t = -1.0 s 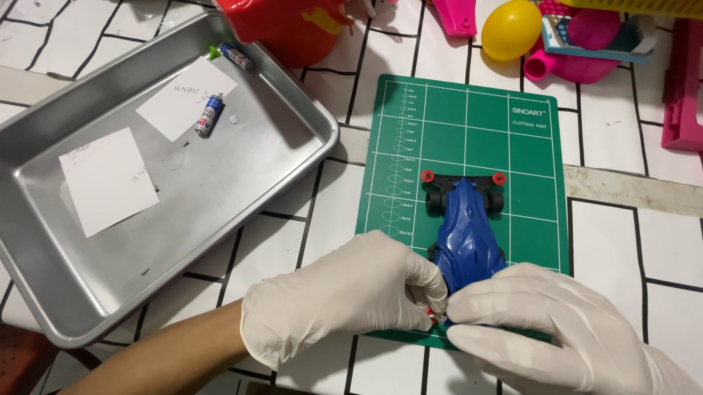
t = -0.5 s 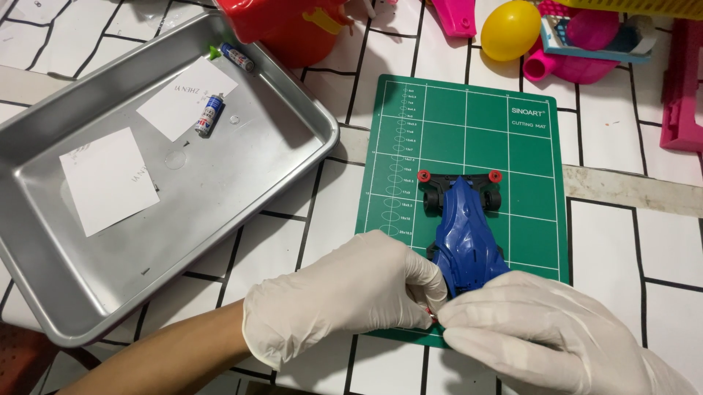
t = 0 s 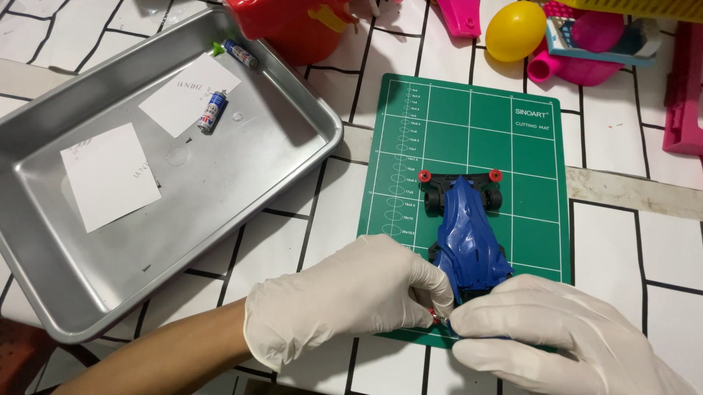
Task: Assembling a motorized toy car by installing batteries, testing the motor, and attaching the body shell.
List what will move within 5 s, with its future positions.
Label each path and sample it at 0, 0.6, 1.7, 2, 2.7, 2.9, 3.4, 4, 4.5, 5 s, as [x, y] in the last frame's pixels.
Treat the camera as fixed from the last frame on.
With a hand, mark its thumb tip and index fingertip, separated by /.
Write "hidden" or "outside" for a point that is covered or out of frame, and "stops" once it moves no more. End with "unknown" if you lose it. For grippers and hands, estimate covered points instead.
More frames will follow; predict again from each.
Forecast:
blue-handled screwdriver: [483, 338] [477, 348] [475, 359] [480, 357] [479, 347] [481, 350] [490, 351] [524, 315] [571, 270] [582, 245]
left hand: [426, 322]/[443, 316] [420, 319]/[440, 320] [421, 316]/[440, 318] [417, 316]/[437, 320] [416, 313]/[436, 319] [415, 311]/[437, 317] [416, 311]/[436, 318] [424, 315]/[443, 318] [395, 270]/[398, 275] [187, 138]/[181, 121]
right hand: [487, 378]/[452, 343] [472, 378]/[458, 337] [459, 394]/[456, 343] [467, 385]/[452, 353] [465, 379]/[460, 333] [482, 375]/[448, 347] [493, 383]/[444, 350] [514, 334]/[514, 294] [545, 284]/[594, 221] [562, 251]/[577, 215]

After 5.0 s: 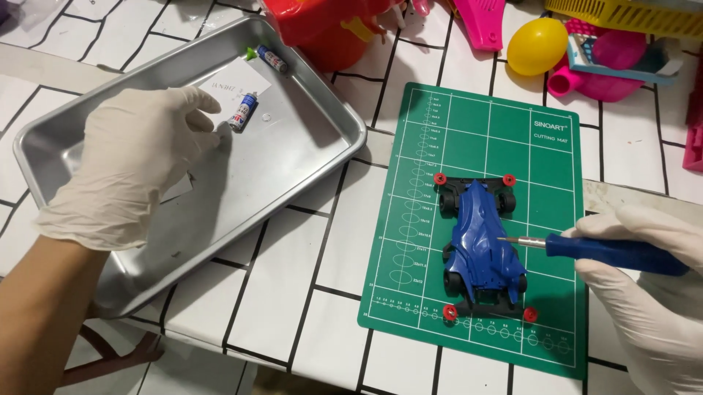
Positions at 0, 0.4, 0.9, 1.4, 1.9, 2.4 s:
blue-handled screwdriver: [599, 250] [607, 245] [635, 250] [592, 262] [576, 271] [570, 269]
left hand: [221, 132]/[215, 117] [213, 126]/[221, 112] [461, 243]/[500, 184] [483, 238]/[500, 172] [470, 240]/[505, 190] [472, 243]/[512, 194]
right hand: [578, 256]/[595, 221] [587, 251]/[605, 216] [606, 257]/[643, 218] [572, 270]/[628, 218] [551, 282]/[597, 224] [548, 282]/[574, 236]

